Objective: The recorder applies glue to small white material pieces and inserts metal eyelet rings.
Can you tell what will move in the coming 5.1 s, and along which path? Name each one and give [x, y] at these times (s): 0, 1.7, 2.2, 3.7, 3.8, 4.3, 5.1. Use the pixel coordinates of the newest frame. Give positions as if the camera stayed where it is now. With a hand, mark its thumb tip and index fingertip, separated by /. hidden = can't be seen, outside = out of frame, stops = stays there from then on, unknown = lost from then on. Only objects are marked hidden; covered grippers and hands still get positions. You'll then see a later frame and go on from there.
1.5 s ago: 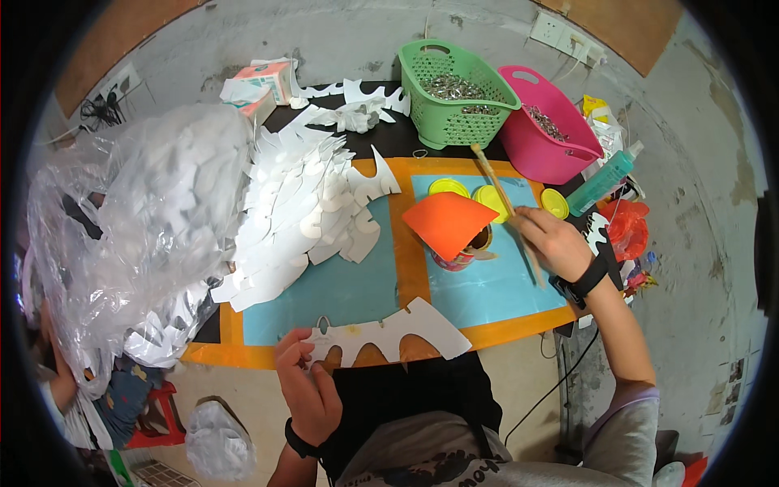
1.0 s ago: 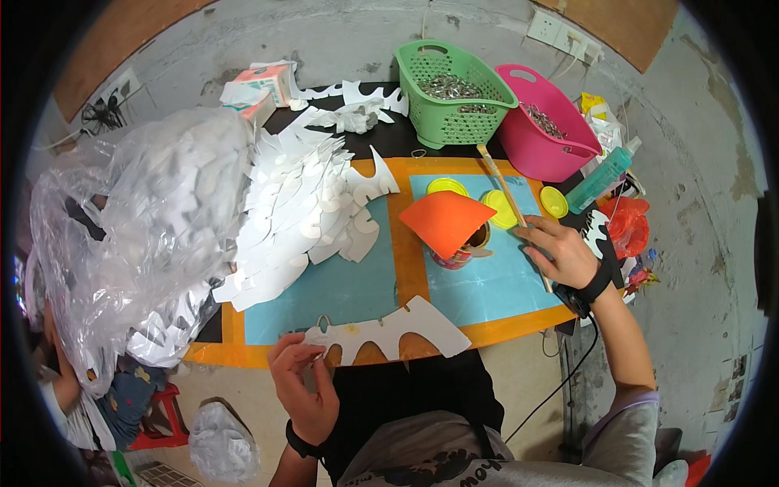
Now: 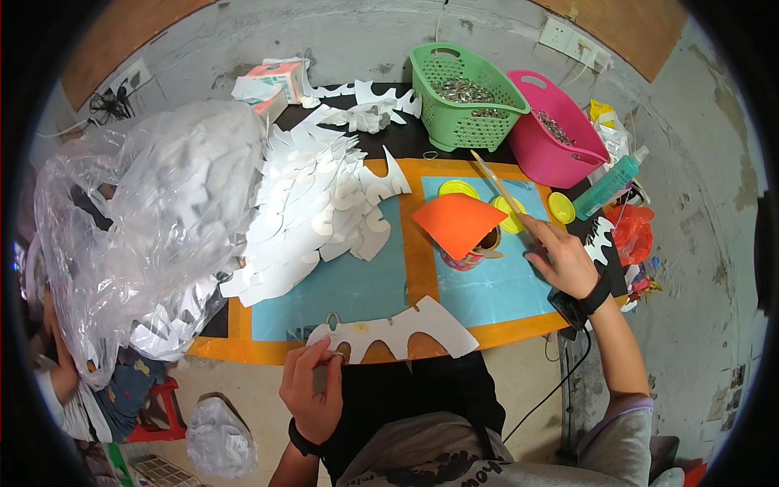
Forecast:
white notched material piece: [394, 330] [373, 335] [377, 334] [359, 334] [367, 340] [379, 340] [359, 334]
wooden glue brush: [511, 205] [500, 248] stops
metal eyelet ring: [336, 353] [366, 342] [372, 326] [373, 321] [373, 322] [373, 322] [373, 334]
left hand: [331, 358]/[325, 342] [359, 355]/[350, 340] [366, 357]/[364, 345] [369, 358]/[370, 341] [367, 352]/[365, 336] [368, 345]/[369, 332] [364, 363]/[368, 346]
right hand: [533, 258]/[524, 216] [382, 343]/[372, 328] [378, 317]/[385, 313] [388, 335]/[382, 326] [389, 336]/[382, 326] [396, 345]/[386, 329] [399, 349]/[377, 337]

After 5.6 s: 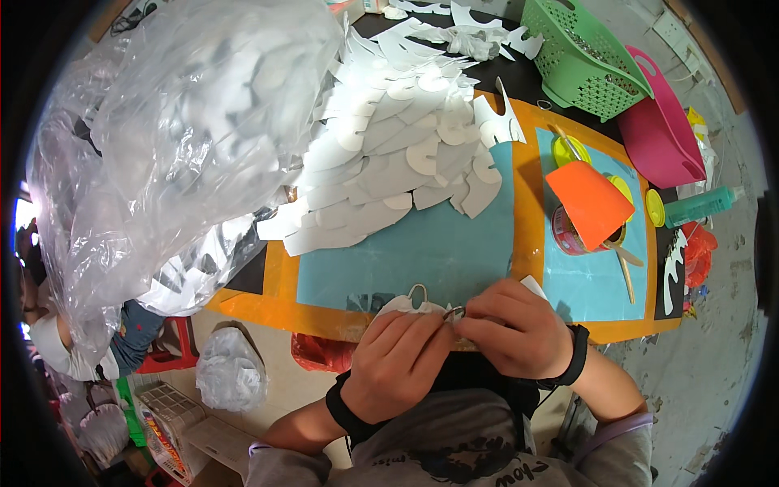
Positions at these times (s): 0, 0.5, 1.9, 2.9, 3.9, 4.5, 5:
white notched material piece: [441, 310] [438, 309] [436, 312] [468, 312] [462, 317] stops
metal eyelet ring: [455, 313] [455, 301] [456, 303] [450, 307] [448, 300] stops
left hand: [437, 343]/[446, 324] [431, 345]/[436, 333] [439, 338]/[443, 327] [436, 368]/[448, 355] [449, 358]/[457, 352] [450, 355]/[458, 346] [447, 358]/[473, 331]
right hand: [474, 338]/[462, 322] [479, 337]/[463, 313] [484, 331]/[463, 314] [482, 355]/[462, 335] [480, 315]/[480, 303] stops

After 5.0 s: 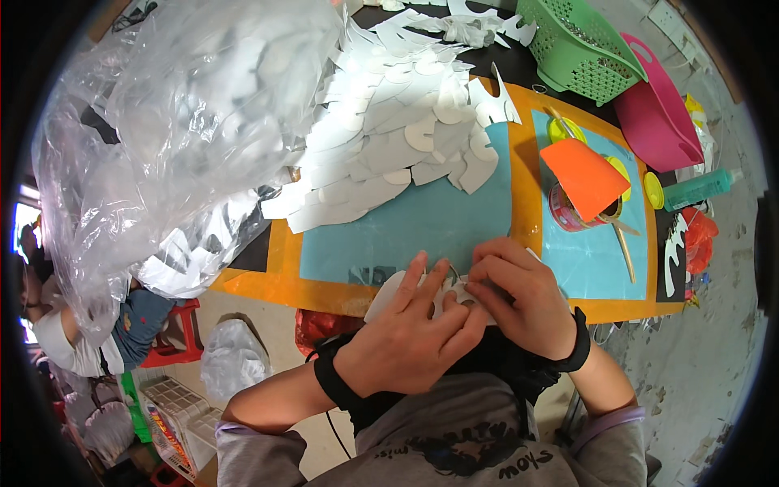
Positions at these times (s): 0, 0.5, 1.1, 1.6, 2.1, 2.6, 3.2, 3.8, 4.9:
left hand: [449, 335]/[473, 307] [447, 339]/[465, 315] [465, 293]/[463, 284] [449, 286]/[446, 283] [443, 283]/[441, 281] [446, 286]/[444, 284] [449, 310]/[453, 296] [457, 320]/[462, 295] [452, 333]/[455, 303]
right hand: [475, 288]/[481, 279] [480, 289]/[475, 273] [481, 291]/[474, 266] [484, 286]/[479, 257] [474, 274]/[474, 266] [468, 280]/[477, 273] [474, 283]/[485, 273] [481, 327]/[472, 286] [474, 340]/[466, 293]

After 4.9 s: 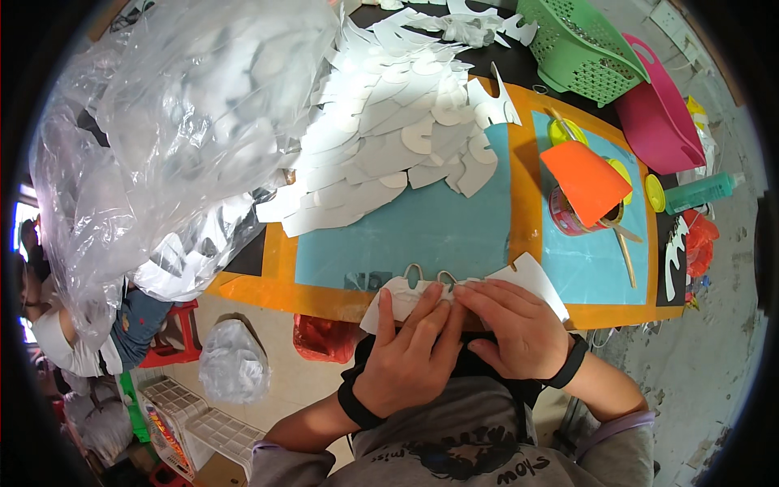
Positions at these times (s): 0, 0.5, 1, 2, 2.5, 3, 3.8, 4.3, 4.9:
white notched material piece: [465, 290] [458, 292] [452, 294] [443, 296] [442, 297] [444, 298] [442, 299] [450, 293] [459, 291]
left hand: [449, 338]/[453, 307] [427, 313]/[435, 293] [429, 286]/[436, 274] [447, 280]/[450, 271] [436, 288]/[435, 279] [411, 286]/[426, 275] [394, 305]/[410, 288] [419, 343]/[431, 308] [408, 340]/[426, 301]
right hand: [472, 344]/[463, 298] [466, 350]/[452, 301] [461, 346]/[449, 301] [460, 343]/[447, 308] [460, 341]/[447, 305] [461, 344]/[449, 306] [461, 341]/[446, 312] [456, 335]/[445, 305] [469, 351]/[454, 305]

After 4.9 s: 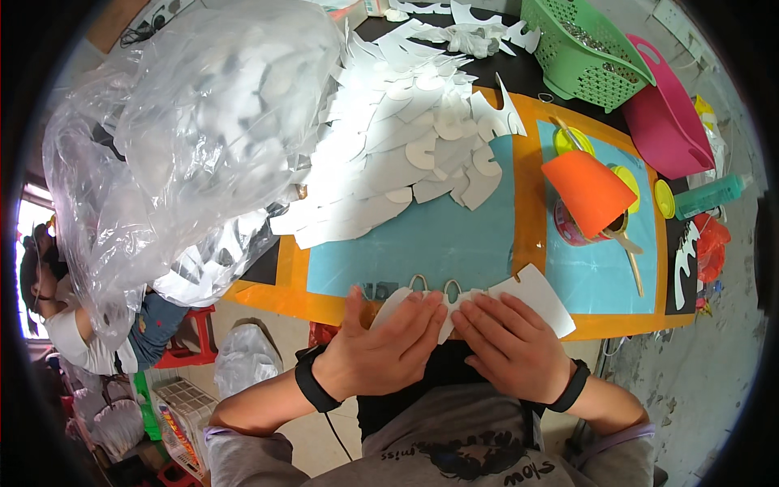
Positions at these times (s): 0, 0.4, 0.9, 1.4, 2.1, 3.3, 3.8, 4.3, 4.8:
white notched material piece: [465, 301] [469, 302] [461, 309] [466, 304] [457, 307] [452, 312] [451, 315] [452, 315] [463, 304]
left hand: [415, 348]/[433, 310] [419, 347]/[435, 311] [433, 357]/[436, 315] [446, 356]/[453, 313] [445, 359]/[460, 313] [427, 322]/[436, 299] [432, 314]/[435, 307] [432, 308]/[436, 298] [422, 340]/[430, 315]
right hand: [474, 359]/[459, 315] [495, 340]/[488, 294] [474, 306]/[479, 298] [479, 302]/[480, 288] [481, 339]/[476, 297] [462, 327]/[460, 313] [464, 312]/[465, 299] [456, 317]/[461, 302] [462, 340]/[460, 317]

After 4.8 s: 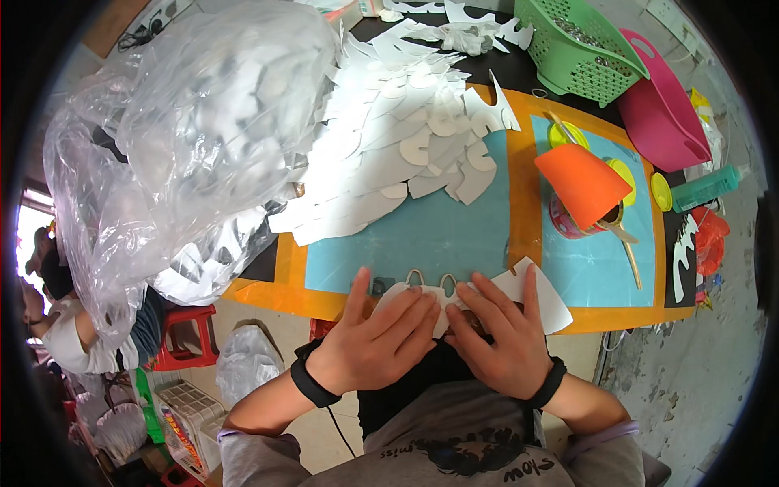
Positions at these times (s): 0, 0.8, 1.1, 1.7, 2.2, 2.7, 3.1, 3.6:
white notched material piece: [460, 300] [465, 296] [461, 300] [459, 301] [447, 300] [477, 232] [587, 289] [614, 337]
left hand: [420, 337]/[427, 312] [423, 352]/[430, 315] [423, 349]/[433, 315] [421, 304]/[416, 285] [415, 342]/[376, 324] [431, 312]/[412, 282] [495, 341]/[500, 324] [553, 356]/[566, 341]
right hand: [459, 336]/[457, 313] [460, 348]/[450, 324] [468, 355]/[463, 322] [478, 294]/[480, 255] [450, 285]/[462, 277] [499, 212]/[491, 213] [585, 246]/[576, 255] [622, 306]/[602, 313]

